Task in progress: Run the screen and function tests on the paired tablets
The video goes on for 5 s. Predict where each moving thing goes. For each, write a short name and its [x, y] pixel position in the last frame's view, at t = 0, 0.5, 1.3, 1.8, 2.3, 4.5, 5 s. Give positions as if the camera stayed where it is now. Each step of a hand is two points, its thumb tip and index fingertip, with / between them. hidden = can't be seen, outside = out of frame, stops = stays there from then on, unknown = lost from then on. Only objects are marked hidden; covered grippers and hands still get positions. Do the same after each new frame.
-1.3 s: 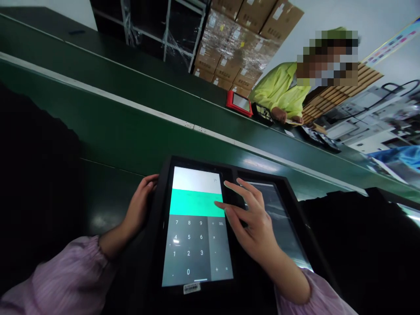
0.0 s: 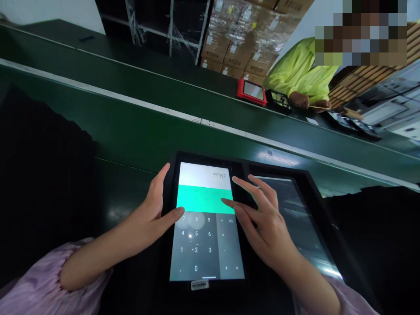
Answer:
left hand: [188, 201]/[166, 163] [184, 196]/[162, 162] [189, 175]/[176, 137] [190, 175]/[174, 133] [177, 167]/[167, 138] unknown
right hand: [234, 208]/[220, 202] [239, 205]/[225, 199] [292, 197]/[274, 196] [292, 195]/[275, 195] [281, 210]/[269, 222] [299, 192]/[282, 197] [300, 193]/[283, 199]

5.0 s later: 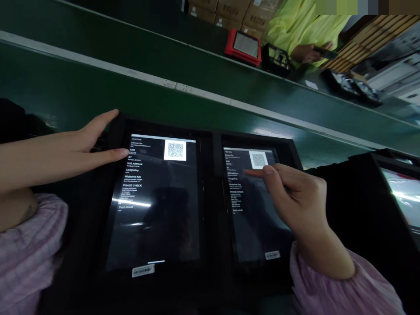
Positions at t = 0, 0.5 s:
right hand: [264, 169]/[247, 177] [257, 176]/[245, 177]

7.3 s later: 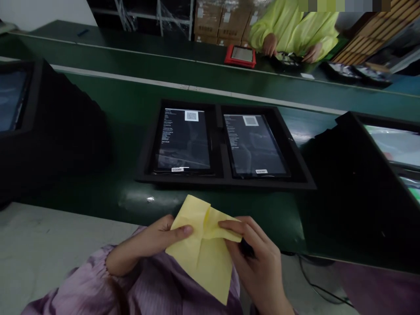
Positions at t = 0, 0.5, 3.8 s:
yellow label sheet: [205, 245] [184, 229] hidden
right hand: [229, 235]/[219, 226] [209, 253]/[210, 240] [212, 208]/[214, 212]

